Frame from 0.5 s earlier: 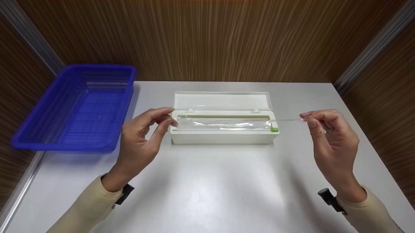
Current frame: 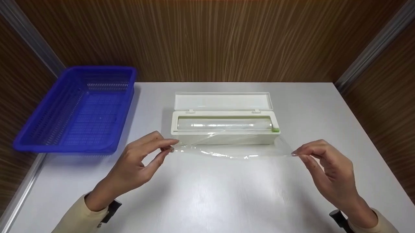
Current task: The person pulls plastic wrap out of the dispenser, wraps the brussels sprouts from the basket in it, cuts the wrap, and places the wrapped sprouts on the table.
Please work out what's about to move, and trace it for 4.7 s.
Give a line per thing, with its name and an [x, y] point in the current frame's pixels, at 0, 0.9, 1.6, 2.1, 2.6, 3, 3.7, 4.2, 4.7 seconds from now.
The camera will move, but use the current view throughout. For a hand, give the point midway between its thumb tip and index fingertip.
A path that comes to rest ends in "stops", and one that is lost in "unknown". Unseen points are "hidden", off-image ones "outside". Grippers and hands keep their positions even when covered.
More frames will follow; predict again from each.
clear plastic wrap: [230, 144] [227, 161] stops
left hand: [177, 146] [178, 182] [181, 191] [185, 189] [182, 188] [182, 182] [150, 136] [115, 118] [94, 113]
right hand: [302, 153] [284, 191] [280, 197] [276, 194] [275, 193] [282, 171] [282, 130] [277, 127] [276, 127]

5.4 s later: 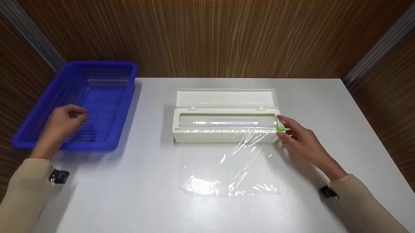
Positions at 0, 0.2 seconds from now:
left hand: [92, 113] [98, 119]

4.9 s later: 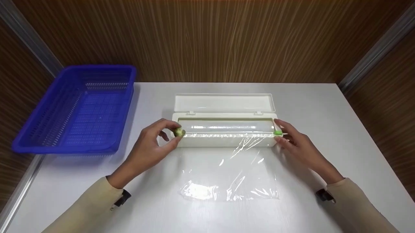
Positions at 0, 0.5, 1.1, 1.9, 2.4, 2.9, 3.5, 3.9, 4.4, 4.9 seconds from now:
brussels sprout: [180, 133] [208, 159] [226, 187] [226, 191] stops
left hand: [185, 132] [213, 159] [231, 187] [230, 189] [225, 188] [207, 189] [190, 194] [189, 197] [187, 194] [187, 193]
right hand: [279, 128] [278, 128] [279, 128] [278, 128] [278, 131] [286, 141] [279, 179] [279, 198] [281, 196] [284, 195]

